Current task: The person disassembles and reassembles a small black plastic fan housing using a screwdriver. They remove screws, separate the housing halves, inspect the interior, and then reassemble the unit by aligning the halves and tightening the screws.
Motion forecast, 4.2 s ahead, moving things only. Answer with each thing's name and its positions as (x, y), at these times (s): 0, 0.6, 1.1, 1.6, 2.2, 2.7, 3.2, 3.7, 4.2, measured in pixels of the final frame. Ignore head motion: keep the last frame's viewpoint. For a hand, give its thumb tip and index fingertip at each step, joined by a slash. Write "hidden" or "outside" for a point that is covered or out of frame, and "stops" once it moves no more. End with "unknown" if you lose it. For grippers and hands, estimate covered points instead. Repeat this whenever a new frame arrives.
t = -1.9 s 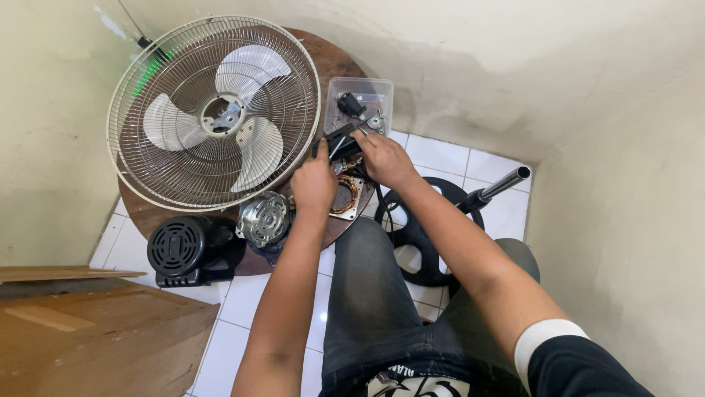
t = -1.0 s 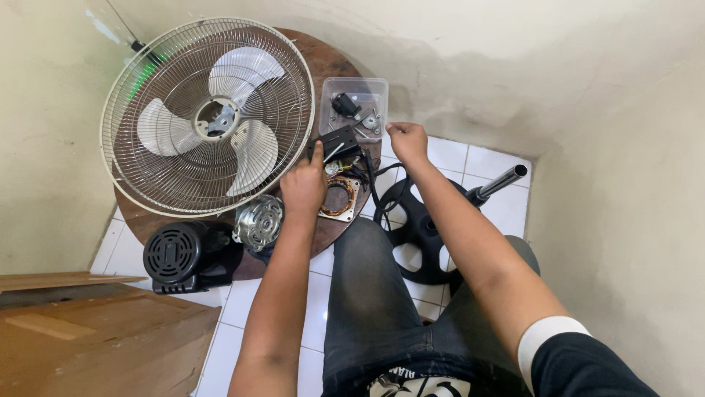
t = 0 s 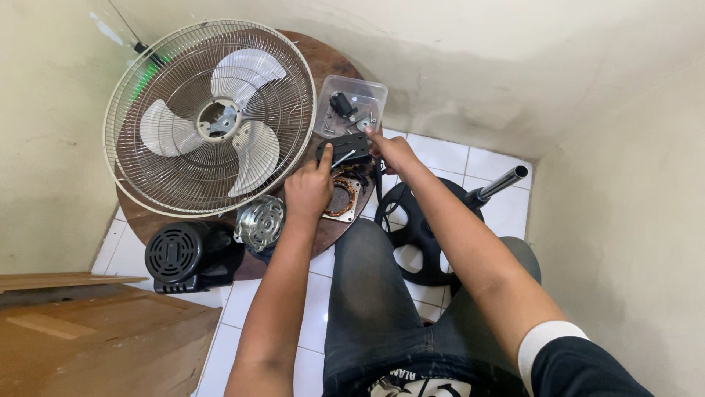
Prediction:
black plastic fan switch housing: (345, 150) (355, 148) (385, 161) (428, 208) (465, 235) (444, 240) (457, 248) (465, 240) (483, 260)
black-handled screwdriver: (337, 162) (346, 161) (374, 178) (408, 229) (422, 246) (407, 238) (425, 242) (435, 246) (432, 261)
left hand: (325, 168)/(330, 139) (331, 166)/(340, 138) (357, 182)/(371, 152) (398, 234)/(418, 202) (443, 247)/(443, 222) (427, 254)/(418, 242) (440, 266)/(436, 259) (457, 272)/(457, 256) (469, 288)/(448, 245)
right hand: (365, 125)/(368, 155) (377, 117)/(364, 146) (408, 134)/(401, 156) (454, 182)/(450, 197) (485, 202)/(479, 217) (460, 204)/(463, 220) (468, 204)/(468, 214) (538, 221)/(485, 231) (535, 237)/(476, 226)

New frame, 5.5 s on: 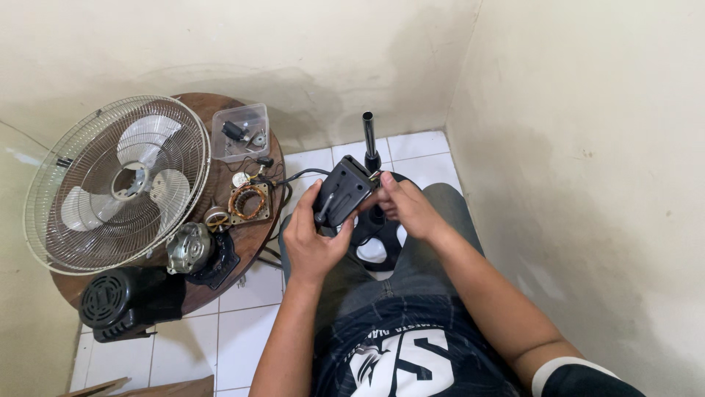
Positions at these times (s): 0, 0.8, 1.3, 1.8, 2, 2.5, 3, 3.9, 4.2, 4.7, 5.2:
black plastic fan switch housing: (343, 192) (328, 199) (340, 205) (338, 203) (335, 199) (335, 192) (336, 191) (338, 187) (340, 184) (337, 182) (328, 187)
black-handled screwdriver: (323, 213) (299, 227) (313, 233) (310, 230) (307, 232) (306, 219) (307, 213) (312, 210) (314, 208) (313, 200) (303, 207)
left hand: (351, 213)/(316, 182) (346, 223)/(308, 191) (361, 229)/(320, 194) (359, 225)/(315, 192) (354, 222)/(310, 191) (350, 212)/(307, 185) (351, 212)/(307, 181) (349, 209)/(307, 177) (352, 206)/(308, 173) (353, 202)/(308, 172) (342, 207)/(298, 172)
right hand: (388, 175)/(365, 208) (361, 192)/(360, 177) (370, 191)/(371, 185) (365, 187)/(368, 177) (362, 183)/(356, 170) (366, 175)/(354, 175) (366, 171)/(354, 175) (374, 161)/(360, 170) (375, 154)/(360, 164) (351, 185)/(354, 166) (344, 206)/(345, 168)

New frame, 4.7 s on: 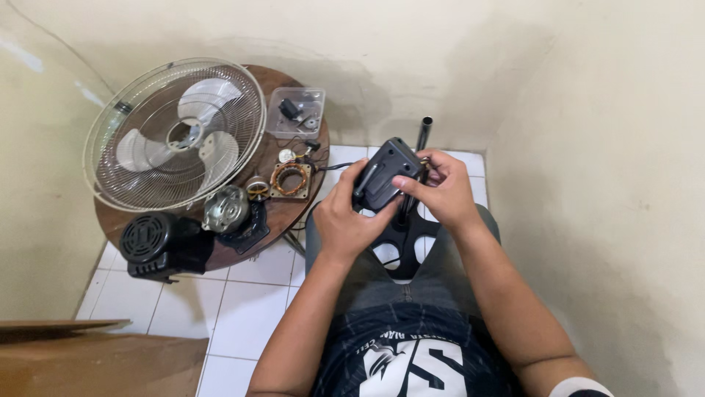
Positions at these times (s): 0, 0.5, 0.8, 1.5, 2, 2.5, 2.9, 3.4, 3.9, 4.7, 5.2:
black plastic fan switch housing: (388, 175) (380, 178) (374, 180) (381, 193) (377, 187) (380, 190) (381, 191) (385, 193) (390, 198) (393, 203) (387, 207)
black-handled screwdriver: (362, 187) (352, 191) (339, 197) (339, 205) (338, 194) (348, 195) (349, 192) (357, 202) (358, 215) (358, 218) (342, 193)
left hand: (399, 198)/(365, 160) (388, 201)/(357, 157) (386, 208)/(356, 163) (384, 222)/(362, 170) (380, 223)/(364, 165) (373, 219)/(365, 165) (376, 221)/(367, 168) (386, 225)/(377, 167) (393, 230)/(382, 170) (389, 245)/(383, 175) (371, 226)/(380, 196)
right hand: (399, 182)/(405, 164) (391, 200)/(400, 163) (406, 190)/(410, 168) (397, 230)/(388, 154) (395, 224)/(399, 160) (392, 224)/(394, 163) (394, 228)/(391, 166) (396, 231)/(394, 165) (402, 234)/(392, 167) (408, 234)/(394, 172) (400, 242)/(380, 180)

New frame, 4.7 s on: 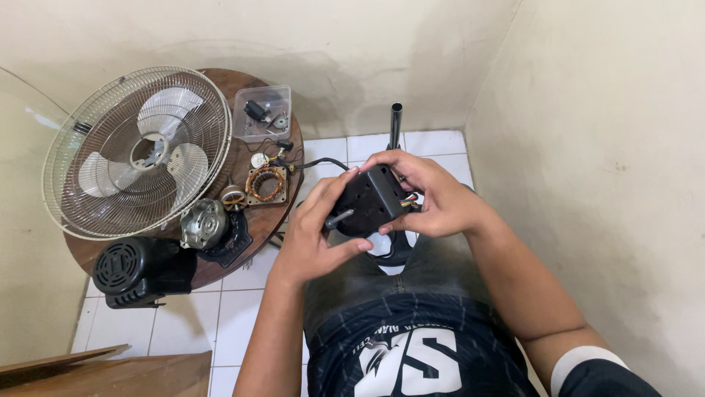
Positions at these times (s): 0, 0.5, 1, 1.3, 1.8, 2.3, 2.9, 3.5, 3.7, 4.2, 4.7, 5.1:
black plastic fan switch housing: (368, 201) (363, 205) (331, 182) (343, 194) (358, 198) (358, 193) (360, 192) (359, 190) (359, 189) (371, 187) stops
black-handled screwdriver: (334, 221) (315, 196) (299, 202) (315, 218) (326, 220) (319, 202) (315, 201) (315, 199) (315, 196) (328, 187) (332, 186) (330, 196)
left hand: (369, 244)/(354, 173) (349, 227)/(356, 193) (333, 196)/(326, 184) (350, 207)/(338, 197) (365, 214)/(346, 198) (347, 192)/(336, 173) (350, 195)/(337, 174) (349, 192)/(339, 171) (348, 191)/(341, 171) (355, 182)/(351, 163) (360, 183)/(357, 159) (359, 188)/(350, 162)
right hand: (388, 230)/(365, 168) (380, 240)/(351, 179) (369, 189)/(376, 167) (362, 193)/(366, 170) (372, 195)/(369, 176) (372, 195)/(381, 176) (376, 193)/(379, 176) (375, 194)/(380, 175) (375, 193)/(381, 176) (393, 168)/(388, 169) (395, 166)/(390, 167) (385, 177)/(387, 171)

